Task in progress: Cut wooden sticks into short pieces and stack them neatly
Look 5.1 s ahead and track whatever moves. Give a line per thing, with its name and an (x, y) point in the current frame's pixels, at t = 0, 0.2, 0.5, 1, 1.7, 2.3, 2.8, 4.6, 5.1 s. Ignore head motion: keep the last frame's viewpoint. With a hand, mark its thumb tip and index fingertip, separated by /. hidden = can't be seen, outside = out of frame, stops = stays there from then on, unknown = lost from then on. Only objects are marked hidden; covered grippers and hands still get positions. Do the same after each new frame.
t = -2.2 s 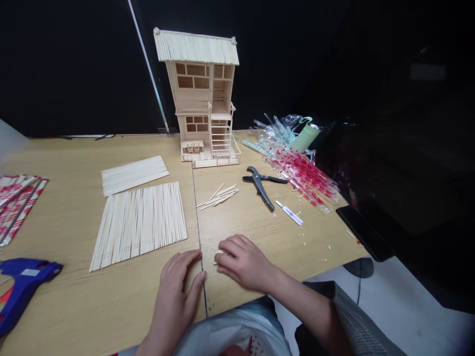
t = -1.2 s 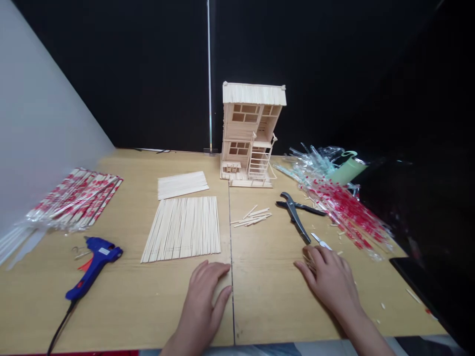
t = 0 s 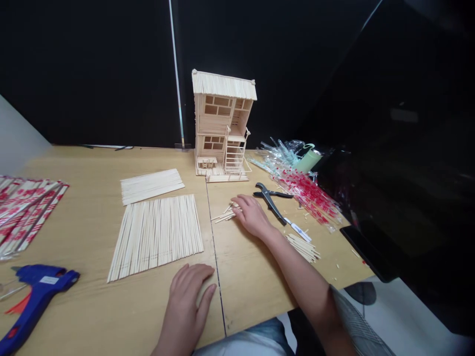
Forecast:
small bunch of short wooden sticks: (229, 213) (226, 214) (233, 229) (239, 245) (245, 247) (241, 248) (243, 246) (241, 250) (241, 250)
left hand: (212, 286)/(214, 274) (210, 288)/(212, 276) (213, 288)/(216, 275) (226, 274)/(225, 248) (241, 257)/(239, 234) (245, 262)/(238, 233) (244, 262)/(233, 233) unknown
right hand: (235, 209)/(233, 202) (225, 219)/(225, 204) (230, 241)/(230, 222) (249, 246)/(249, 226) (250, 252)/(249, 229) (246, 260)/(243, 235) (251, 257)/(251, 230) (262, 258)/(259, 236) (264, 259)/(259, 239)

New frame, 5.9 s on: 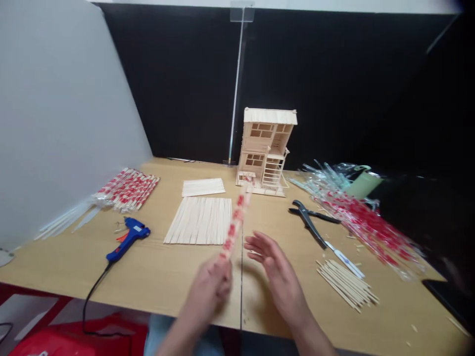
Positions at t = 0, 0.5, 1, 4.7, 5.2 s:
bundle of long wooden sticks: (232, 232) (272, 280) (282, 290) (278, 281) (265, 270)
red and clear plastic wrappers: (235, 225) (272, 285) (282, 286) (280, 275) (265, 276)
right hand: (270, 256)/(258, 238) (272, 244)/(260, 273) (288, 284)/(278, 319) (279, 247)/(262, 268) (264, 263)/(239, 266)

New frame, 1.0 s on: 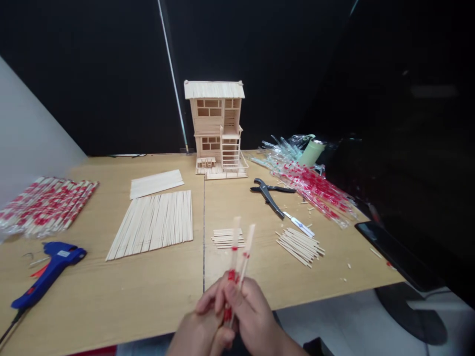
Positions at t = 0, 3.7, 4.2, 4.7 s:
bundle of long wooden sticks: (233, 282) (215, 282) (206, 271) (237, 258)
red and clear plastic wrappers: (233, 277) (217, 275) (205, 279) (239, 267)
right hand: (233, 278)/(225, 317) (215, 243)/(200, 270) (201, 266)/(178, 274) (230, 263)/(222, 292)

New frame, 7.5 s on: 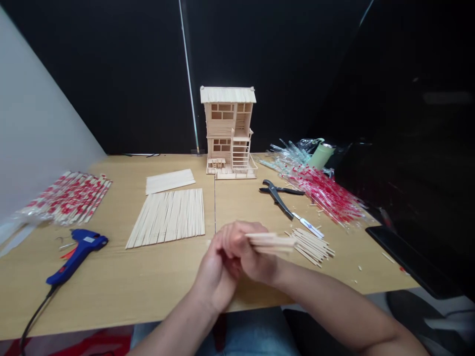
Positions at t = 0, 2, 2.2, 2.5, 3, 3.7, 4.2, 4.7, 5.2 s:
bundle of long wooden sticks: (256, 242) (308, 194) (308, 197) (309, 203) (306, 205) stops
long wooden stick: hidden hidden hidden hidden (308, 183) (253, 193) (242, 196) (244, 193) (245, 193)
short wooden stick: hidden hidden hidden hidden (242, 225) (235, 202) (236, 204) stops
right hand: (234, 237)/(230, 256) (292, 191)/(295, 190) (299, 199)/(300, 197) (306, 203)/(303, 201) (308, 179)/(305, 177) (251, 192)/(251, 189) (239, 201)/(239, 203) (238, 205)/(238, 198) (237, 207)/(237, 210)

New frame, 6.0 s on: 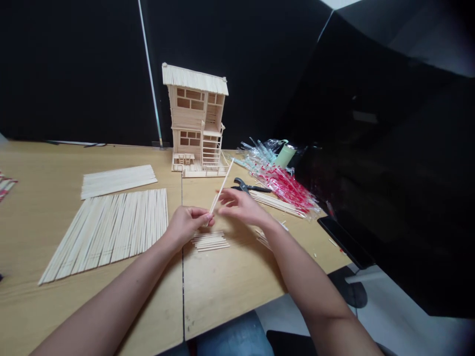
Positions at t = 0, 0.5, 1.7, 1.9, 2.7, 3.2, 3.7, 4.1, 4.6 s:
black cutting pliers: (246, 187) (251, 197) (224, 213) (223, 213) (230, 211) (217, 176) (221, 184) (213, 190) (209, 189)
long wooden stick: (222, 187) (222, 187) (218, 191) (217, 195) (216, 197) (215, 191) (208, 193) (200, 195) (199, 196)
short wooden stick: (213, 204) (212, 205) (202, 207) (201, 209) (205, 210) (203, 211) (205, 217) (195, 195) (198, 200)
left hand: (218, 215)/(215, 220) (216, 216)/(213, 219) (197, 214)/(198, 223) (195, 216)/(195, 227) (200, 218)/(199, 228) (195, 216)/(195, 223) (196, 222)/(195, 228) (201, 205)/(199, 206) (199, 207)/(201, 208)
right hand: (220, 210)/(219, 193) (247, 204)/(245, 183) (219, 221)/(224, 230) (218, 222)/(227, 230) (226, 221)/(235, 227) (216, 186)/(223, 182) (226, 199)/(226, 193) (205, 208)/(210, 202) (200, 204)/(203, 197)

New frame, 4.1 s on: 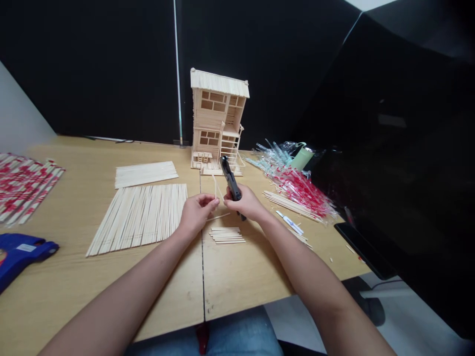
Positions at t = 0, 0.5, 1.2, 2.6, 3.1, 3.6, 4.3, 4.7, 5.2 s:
black cutting pliers: (233, 186) (229, 185) (228, 187) (233, 206) (246, 201) (288, 190) (280, 190) (276, 196) (273, 165)
long wooden stick: (220, 191) (219, 191) (220, 198) (217, 200) (231, 194) (276, 178) (224, 207) (230, 215) (227, 220)
short wooden stick: (215, 190) (217, 195) hidden (214, 203) (227, 197) (273, 178) (223, 210) (228, 217) (219, 198)
left hand: (221, 200)/(218, 201) (218, 202)/(219, 203) (218, 208)/(221, 207) (211, 208)/(209, 213) (221, 202)/(218, 208) (265, 185)/(265, 185) (219, 212)/(215, 217) (224, 217)/(221, 221) (221, 206)/(221, 208)
right hand: (225, 203)/(229, 197) (220, 199)/(223, 193) (220, 201)/(223, 198) (228, 218)/(239, 215) (242, 209)/(247, 212) (281, 198)/(288, 207) (281, 201)/(283, 197) (281, 206)/(281, 200) (259, 184)/(261, 179)

